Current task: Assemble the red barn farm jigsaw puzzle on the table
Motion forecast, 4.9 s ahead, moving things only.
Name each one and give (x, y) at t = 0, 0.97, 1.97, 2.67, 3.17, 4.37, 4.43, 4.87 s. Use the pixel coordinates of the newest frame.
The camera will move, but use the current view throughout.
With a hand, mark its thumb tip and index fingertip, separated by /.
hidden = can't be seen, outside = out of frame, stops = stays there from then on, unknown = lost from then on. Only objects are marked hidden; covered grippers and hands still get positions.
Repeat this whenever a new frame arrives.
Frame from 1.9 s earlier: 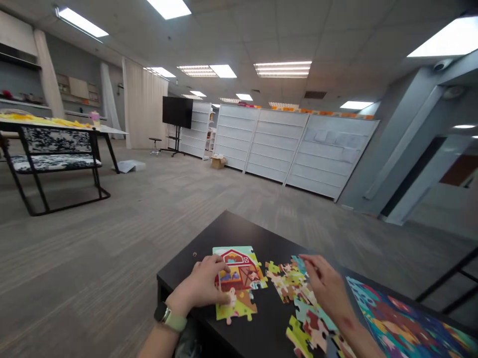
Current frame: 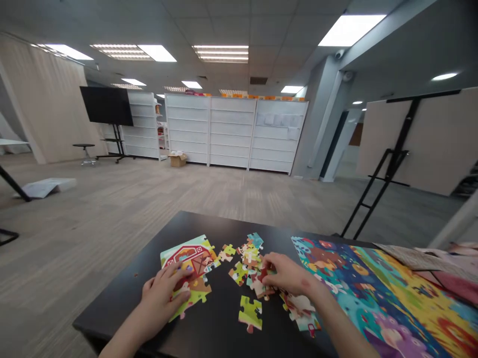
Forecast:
brown corner puzzle piece with pink pig: hidden (287, 269) (250, 310) (191, 321) (182, 325) stops
right hand: (267, 281)/(264, 272) (293, 258)/(289, 256) (251, 300)/(246, 288) (196, 331)/(187, 325) (192, 331)/(176, 334) (238, 275)/(230, 261) (246, 274)/(240, 259) (276, 239)/(276, 239)

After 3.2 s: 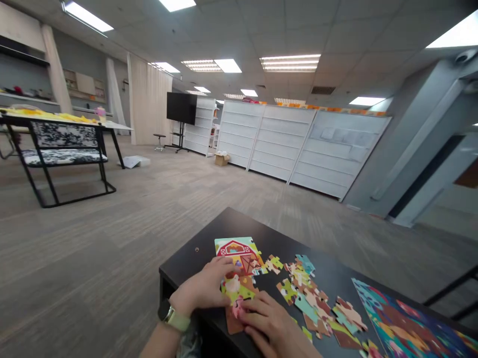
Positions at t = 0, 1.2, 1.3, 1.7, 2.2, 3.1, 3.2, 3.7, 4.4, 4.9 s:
left hand: (225, 306)/(242, 275) (225, 306)/(241, 276) (225, 306)/(241, 276) (226, 300)/(238, 275) (227, 295)/(237, 273) (226, 293)/(235, 272) (226, 293)/(235, 273) (226, 293)/(236, 272) (231, 294)/(242, 274) (234, 313)/(244, 278)
right hand: (248, 328)/(233, 322) (292, 296)/(282, 276) (300, 299)/(292, 279) (344, 276)/(339, 276) (328, 287)/(324, 286) (327, 314)/(324, 301) (331, 312)/(329, 303) (326, 305)/(319, 292) (314, 278)/(304, 263) (290, 275)/(285, 264)

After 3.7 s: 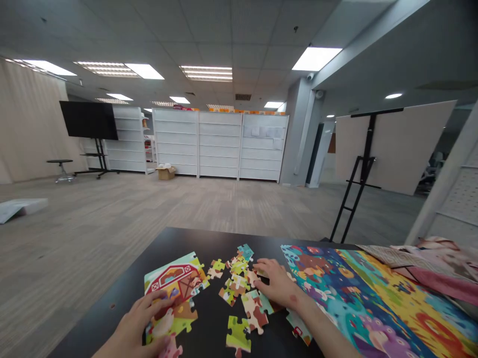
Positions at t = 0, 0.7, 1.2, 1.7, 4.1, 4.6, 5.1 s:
pink and green pig puzzle piece: hidden hidden (213, 288) (172, 349) (175, 353) stops
brown and cream cow puzzle piece: (255, 312) (255, 312) hidden hidden hidden hidden (299, 322)
left hand: (161, 333)/(173, 300) (160, 334)/(176, 300) (162, 357)/(176, 304) (164, 349)/(176, 300) (172, 335)/(178, 299) stops
right hand: (258, 281)/(254, 272) (249, 262)/(242, 252) (219, 274)/(220, 263) (187, 331)/(186, 329) unknown

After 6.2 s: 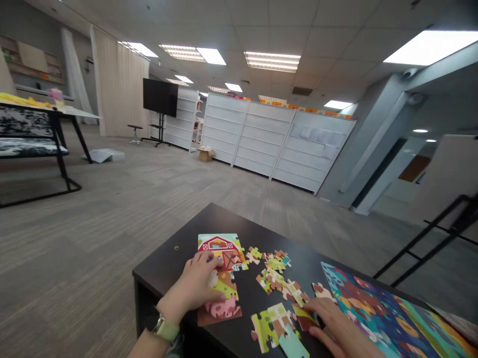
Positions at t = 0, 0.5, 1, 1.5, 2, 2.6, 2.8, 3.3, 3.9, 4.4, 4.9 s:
brown edge puzzle piece with green stripe: (303, 316) (248, 296) (246, 297) (249, 305) stops
green and tan puzzle piece: hidden hidden hidden hidden hidden hidden (278, 267) (278, 270) (312, 267) hidden hidden
left hand: (221, 297)/(223, 268) (221, 299)/(222, 269) (237, 305)/(240, 274) (236, 298)/(244, 298) (234, 290)/(243, 263) (219, 277)/(227, 257) (219, 276)/(227, 258) (219, 276)/(227, 257) (220, 278)/(227, 262) (220, 277)/(227, 262) (226, 255)/(229, 247)
right hand: (308, 325)/(298, 309) (264, 301)/(253, 299) (260, 334)/(251, 298) (290, 272)/(280, 269) (297, 273)/(288, 269) (294, 276)/(285, 274) (285, 286)/(276, 276) (280, 279)/(275, 264) (314, 267)/(308, 255) (288, 268)/(285, 265) (295, 263)/(292, 256)

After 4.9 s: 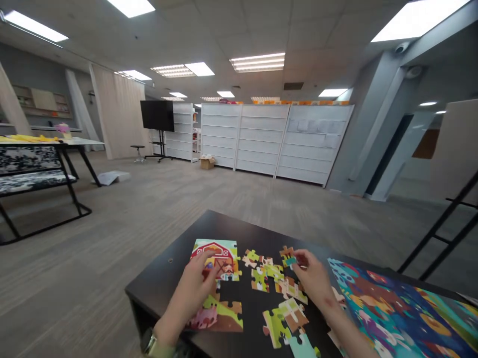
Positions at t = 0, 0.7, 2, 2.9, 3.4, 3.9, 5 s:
brown and cream cow puzzle piece: (349, 347) (349, 347) (349, 347) (349, 347) (347, 352) (321, 351) hidden
teal and brown farmer puzzle piece: (289, 258) (229, 281) (229, 283) (226, 279) stops
puzzle piece with white fence: (291, 289) (291, 289) (291, 289) (291, 289) (291, 289) (291, 289) (247, 293)
left hand: (217, 264)/(221, 255) (224, 283)/(227, 281) (229, 287)/(229, 287) (227, 292)/(231, 289) (228, 291)/(234, 286) (227, 291)/(233, 285) (224, 315)/(232, 286)
right hand: (295, 264)/(292, 257) (269, 284)/(266, 280) (299, 263)/(295, 264) (335, 250)/(328, 249) outside/(347, 348) (337, 350)/(321, 330) (246, 291)/(244, 276)

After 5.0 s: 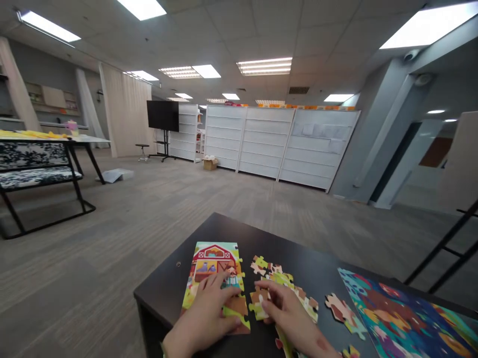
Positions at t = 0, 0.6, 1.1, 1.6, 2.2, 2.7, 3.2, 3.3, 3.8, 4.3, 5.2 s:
puzzle piece with white fence: (260, 304) (256, 324) (259, 334) stops
green and brown puzzle piece: (267, 290) (267, 290) (267, 290) (267, 290) (264, 317) (265, 312) (251, 307) (251, 307) (259, 308) stops
lime green puzzle piece: (259, 265) (259, 265) (259, 265) (258, 261) (265, 285) (265, 285) (265, 285) (265, 285) (265, 285) (268, 280) (267, 291)
left hand: (234, 326)/(242, 295) (242, 320)/(240, 300) (239, 321)/(238, 299) (239, 322)/(238, 299) (240, 331)/(236, 299) (240, 329)/(237, 299) (245, 345)/(243, 303) (245, 345)/(245, 302) (247, 350)/(246, 315) (242, 349)/(244, 312) (236, 345)/(238, 309)
right hand: (258, 302)/(254, 285) (258, 319)/(252, 310) (284, 309)/(267, 294) (261, 270)/(256, 255) (270, 315)/(256, 297) (268, 309)/(257, 295) (252, 303)/(248, 299) (251, 304)/(247, 303) (286, 282)/(277, 270) (276, 290)/(268, 289) (277, 290)/(270, 281)

